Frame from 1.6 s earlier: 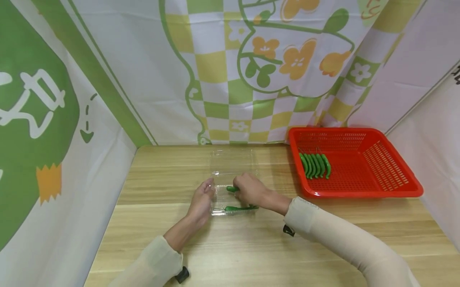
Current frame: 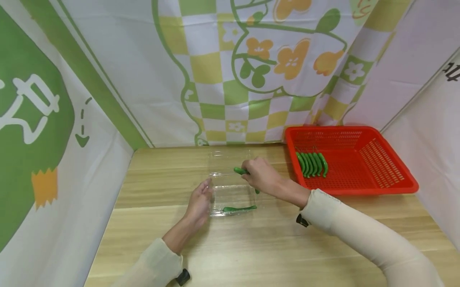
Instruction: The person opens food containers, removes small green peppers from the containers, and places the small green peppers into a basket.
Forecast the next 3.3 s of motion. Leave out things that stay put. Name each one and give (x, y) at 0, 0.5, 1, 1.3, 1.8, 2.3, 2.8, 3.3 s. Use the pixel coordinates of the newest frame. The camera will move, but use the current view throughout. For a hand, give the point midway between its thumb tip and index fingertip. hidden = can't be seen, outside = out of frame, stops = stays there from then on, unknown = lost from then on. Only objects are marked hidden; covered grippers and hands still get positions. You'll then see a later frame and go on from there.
small green pepper: (244, 173) (257, 164) (274, 149) (282, 138) (298, 129) (311, 125) (321, 127) (330, 137)
right hand: (236, 177) (247, 167) (261, 151) (272, 140) (286, 132) (299, 127) (313, 130) (324, 138)

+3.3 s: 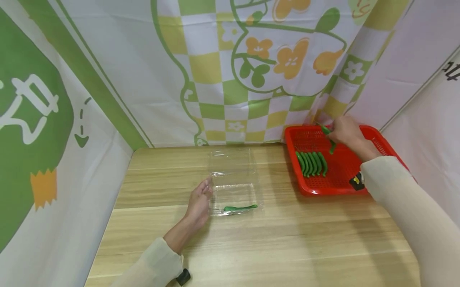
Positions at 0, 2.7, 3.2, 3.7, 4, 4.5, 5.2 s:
small green pepper: (330, 136) hidden hidden (329, 162) stops

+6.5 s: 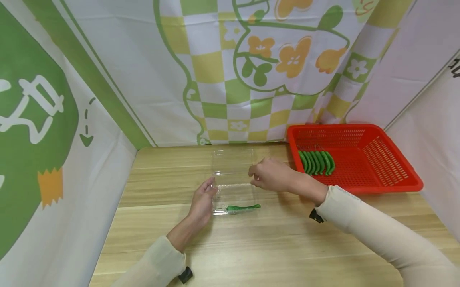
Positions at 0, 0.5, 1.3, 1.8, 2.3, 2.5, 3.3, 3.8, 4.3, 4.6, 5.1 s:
small green pepper: (242, 208) (242, 208) (237, 208) (236, 207) (238, 202) (238, 201) (237, 194) (241, 188) (247, 180) (251, 173) (262, 164)
right hand: (245, 179) (235, 196) (229, 206) (230, 206) (233, 203) (233, 202) (230, 195) (235, 190) (239, 182) (241, 176) (251, 165)

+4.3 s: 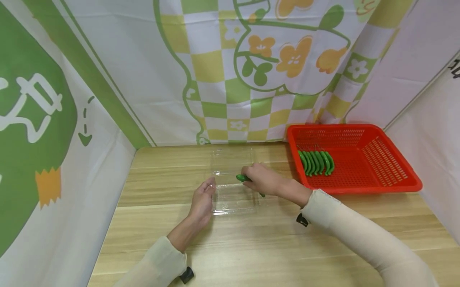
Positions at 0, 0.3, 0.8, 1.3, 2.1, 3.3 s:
small green pepper: (247, 180) (251, 173) (262, 164) (278, 155) (308, 137) (337, 144)
right hand: (238, 182) (241, 176) (250, 165) (267, 153) (297, 139) (328, 145)

